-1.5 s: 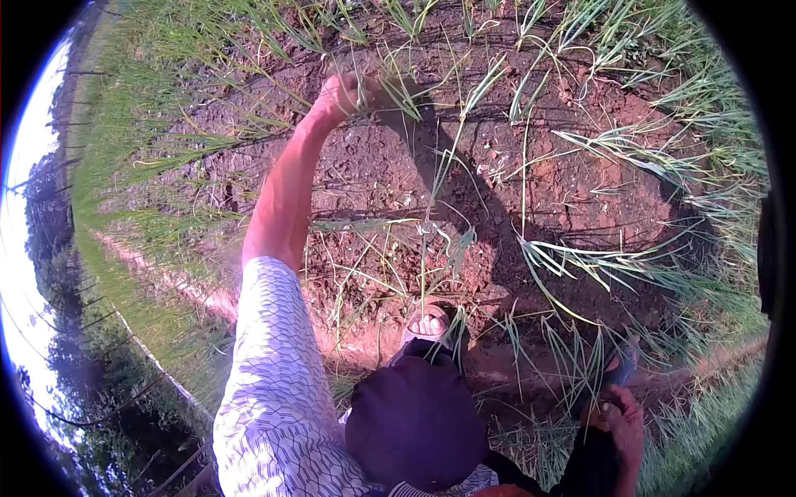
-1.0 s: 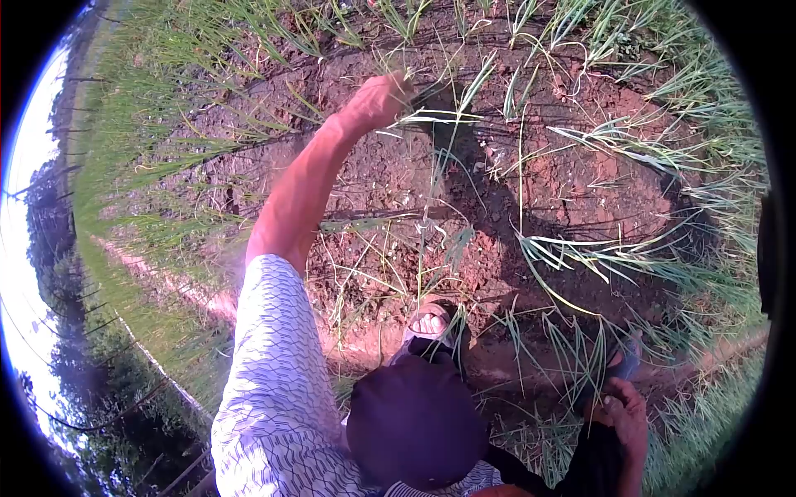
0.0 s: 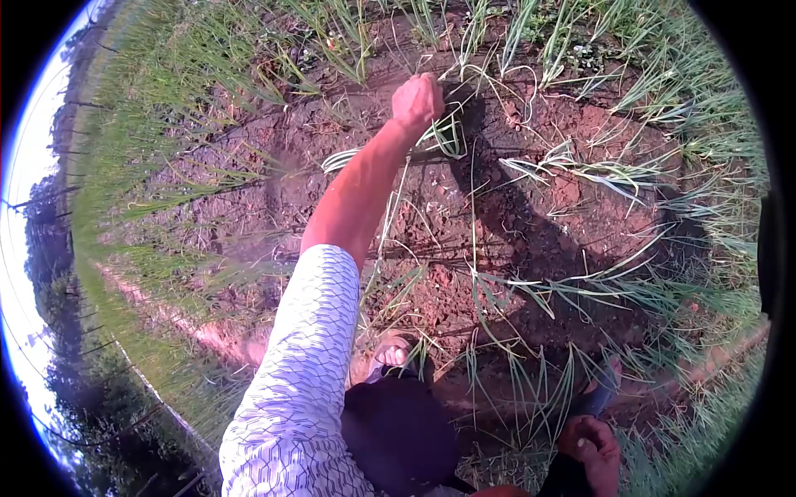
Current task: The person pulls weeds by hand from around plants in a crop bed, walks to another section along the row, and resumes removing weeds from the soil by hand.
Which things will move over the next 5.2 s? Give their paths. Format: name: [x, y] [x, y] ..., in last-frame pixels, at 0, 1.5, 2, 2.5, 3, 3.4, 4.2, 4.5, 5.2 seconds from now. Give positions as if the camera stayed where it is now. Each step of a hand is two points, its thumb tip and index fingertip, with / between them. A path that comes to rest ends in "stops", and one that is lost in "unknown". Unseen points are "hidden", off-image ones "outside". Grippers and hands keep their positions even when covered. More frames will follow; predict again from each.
weed bunch with muddy roots: hidden hidden [354, 72] [305, 81] [224, 106] [221, 280] [241, 223] [421, 190] [359, 206]
left hand: [438, 87]/[430, 89] [333, 76]/[329, 81] [341, 58]/[340, 63] [344, 46]/[342, 57] [207, 112]/[224, 91] [219, 294]/[223, 268] [257, 216]/[269, 200] [424, 188]/[415, 183] [360, 217]/[364, 216]
right hand: [581, 443]/[584, 422] [490, 185]/[486, 169] [488, 184]/[486, 163] [485, 190]/[486, 168] [487, 186]/[486, 164] [487, 215]/[487, 196] [657, 459]/[656, 457] [601, 441]/[604, 438] [590, 439]/[591, 435]

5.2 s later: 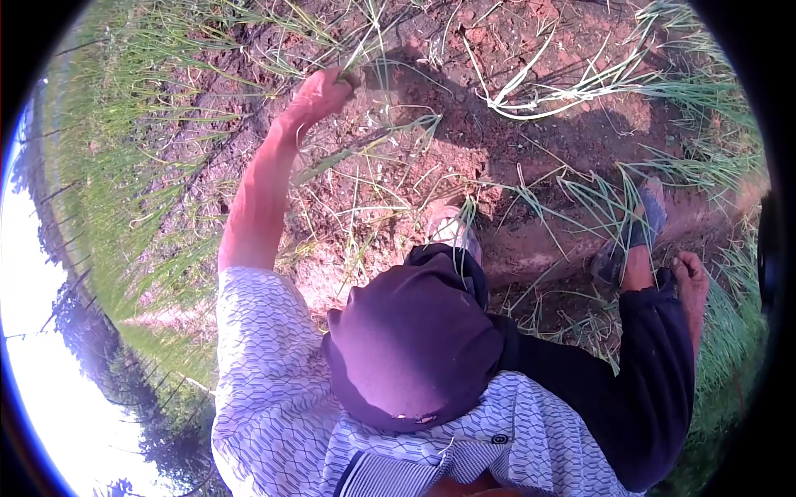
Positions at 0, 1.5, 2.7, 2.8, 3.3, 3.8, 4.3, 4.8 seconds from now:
weed bunch with muddy roots: [347, 78] [361, 110] [368, 186] [380, 185] [452, 175] [459, 171] [468, 165] [478, 158]
left hand: [352, 86]/[356, 88] [371, 122]/[352, 124] [382, 192]/[358, 197] [392, 192]/[369, 192] [453, 181]/[446, 171] [460, 182]/[457, 176] [501, 161]/[511, 155] [488, 169]/[484, 170]
right hand: [678, 261]/[676, 258] [680, 245]/[680, 241] [686, 229]/[684, 223] [684, 229]/[682, 223] [679, 225]/[678, 219] [677, 225]/[676, 219] [684, 243]/[685, 240] [695, 223]/[694, 218]

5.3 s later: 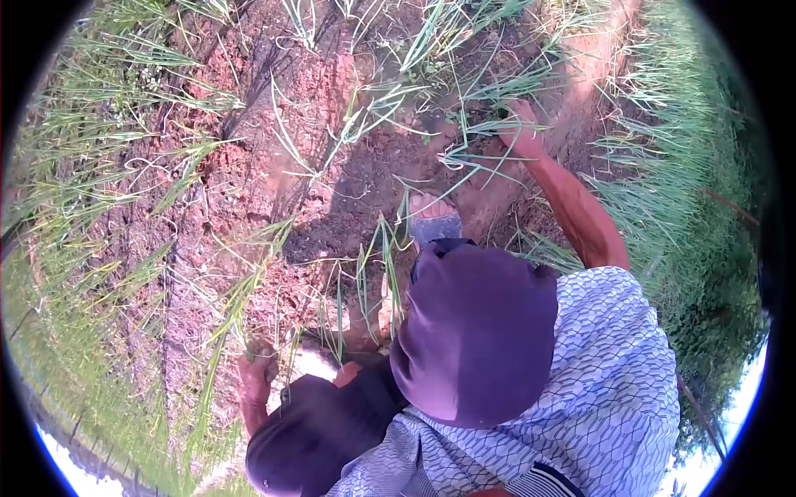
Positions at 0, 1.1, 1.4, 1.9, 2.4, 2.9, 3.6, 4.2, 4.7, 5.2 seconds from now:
weed bunch with muddy roots: [260, 353] [271, 358] [275, 356] [202, 374] [218, 351] [223, 356] [219, 352] stops
bunch of grassy green weeds: hidden hidden hidden hidden hidden [497, 66] [457, 83] [437, 91] [418, 83] [460, 61]
left hand: [268, 353]/[268, 350] [281, 357]/[281, 351] [280, 357]/[281, 348] [198, 371]/[196, 359] [227, 343]/[225, 339] [230, 350]/[233, 347] [225, 347]/[227, 341] [224, 345]/[223, 338] stops
right hand: [497, 119]/[495, 103] [514, 103]/[516, 96] [550, 97]/[551, 86] [529, 81]/[525, 74] [508, 96]/[508, 84] [490, 71]/[491, 63] [463, 86]/[450, 70] [450, 93]/[443, 82] [428, 83]/[416, 69] [448, 75]/[447, 64]

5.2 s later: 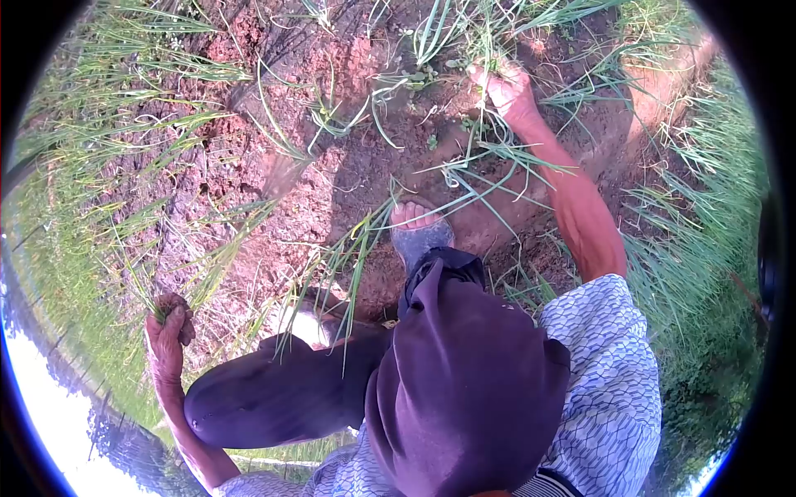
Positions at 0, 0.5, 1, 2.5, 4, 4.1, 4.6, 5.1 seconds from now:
bunch of grassy green weeds: [488, 65] [484, 53] [472, 48] [461, 26] [428, 75] [421, 80] [399, 92] [422, 66]
right hand: [469, 77]/[471, 65] [479, 40]/[479, 46] [464, 61]/[459, 45] [463, 23]/[464, 11] [440, 66]/[441, 72] [434, 68]/[437, 72] [417, 93]/[407, 78] [433, 56]/[431, 53]

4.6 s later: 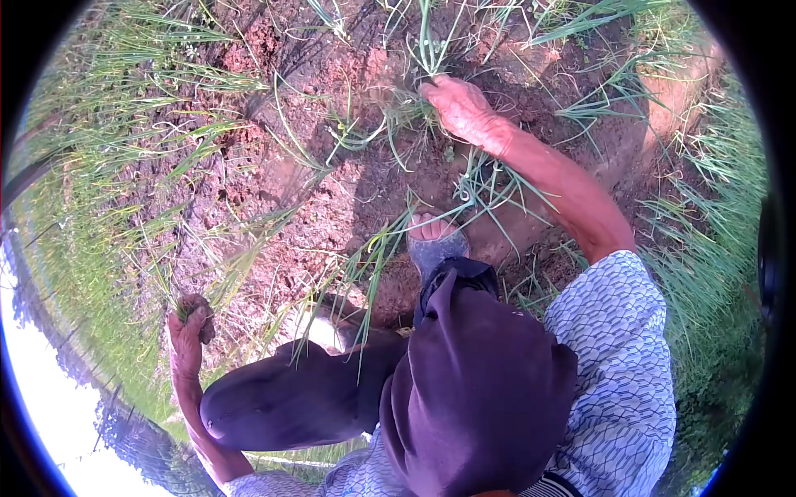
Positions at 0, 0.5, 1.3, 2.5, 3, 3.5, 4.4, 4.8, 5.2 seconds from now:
weed bunch with muddy roots: [192, 309] [190, 307] [190, 318] [194, 331] [198, 324] stops
bunch of grassy green weeds: [415, 104] [438, 78] [436, 49] [399, 64] [447, 88] [408, 108] [396, 145] [349, 146] [448, 105]
left hand: [201, 307]/[203, 302] [202, 306]/[203, 302] [200, 314]/[201, 310] [203, 329]/[204, 324] [206, 323]/[207, 317] stops
right hand: [434, 106]/[423, 91] [449, 67]/[446, 64] [442, 33]/[437, 35] [405, 61]/[400, 53] [440, 100]/[442, 89] [417, 112]/[415, 99] [405, 138]/[395, 132] [367, 138]/[368, 130] [454, 122]/[452, 113]

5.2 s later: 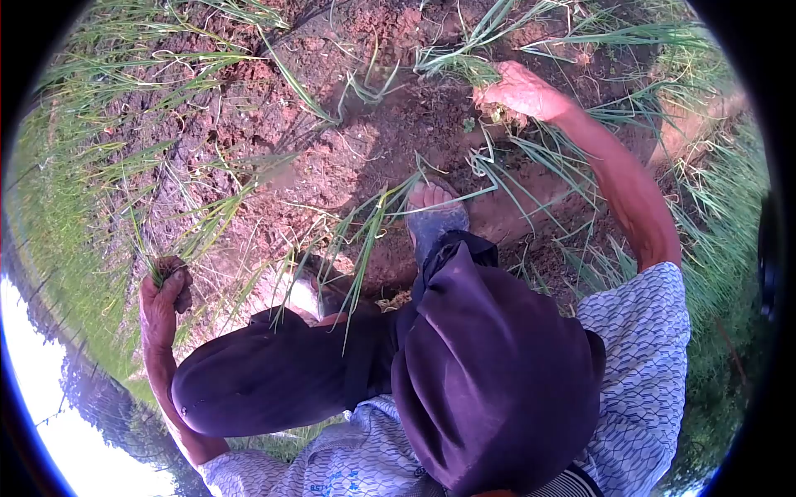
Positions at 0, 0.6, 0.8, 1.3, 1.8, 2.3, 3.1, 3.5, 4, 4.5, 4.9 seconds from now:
bunch of grassy green weeds: [478, 77] [483, 84] [475, 109] [491, 113] [503, 71] [459, 111] [512, 80] [501, 62] [484, 69] [462, 81] [434, 114]
right hand: [482, 95]/[479, 87] [493, 98]/[507, 85] [501, 110]/[505, 104] [514, 113]/[514, 104] [506, 97]/[514, 98] [476, 125]/[476, 109] [522, 91]/[534, 82] [508, 79]/[514, 67] [478, 86]/[495, 90] [467, 100]/[479, 104] [454, 114]/[462, 107]

